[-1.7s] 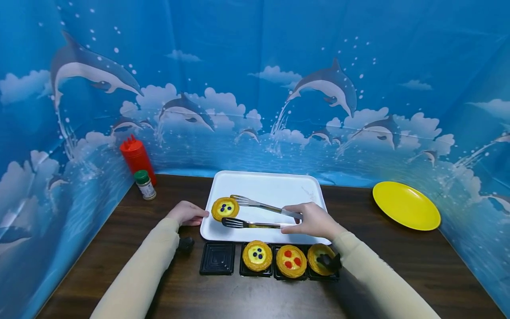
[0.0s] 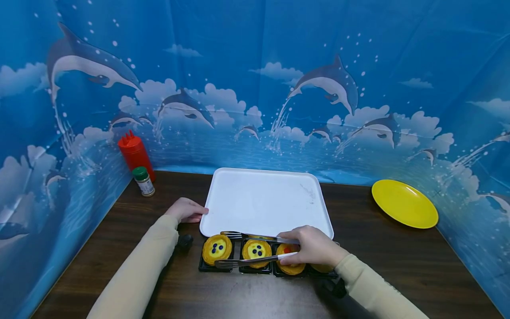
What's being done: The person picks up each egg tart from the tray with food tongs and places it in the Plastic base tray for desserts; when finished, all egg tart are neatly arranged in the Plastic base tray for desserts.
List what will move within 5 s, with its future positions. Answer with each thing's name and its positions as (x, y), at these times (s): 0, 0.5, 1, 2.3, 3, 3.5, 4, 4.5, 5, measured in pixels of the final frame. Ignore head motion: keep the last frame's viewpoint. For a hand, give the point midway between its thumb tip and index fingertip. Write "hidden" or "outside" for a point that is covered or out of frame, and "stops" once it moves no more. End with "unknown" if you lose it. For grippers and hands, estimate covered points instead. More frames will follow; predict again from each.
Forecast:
metal food tongs: (260, 249) (259, 250) (261, 246) (308, 239) (342, 237) (356, 223) (363, 218) stops
right hand: (272, 249) (272, 249) (274, 247) (319, 246) (353, 248) (366, 238) (371, 233) (368, 232) (365, 232)

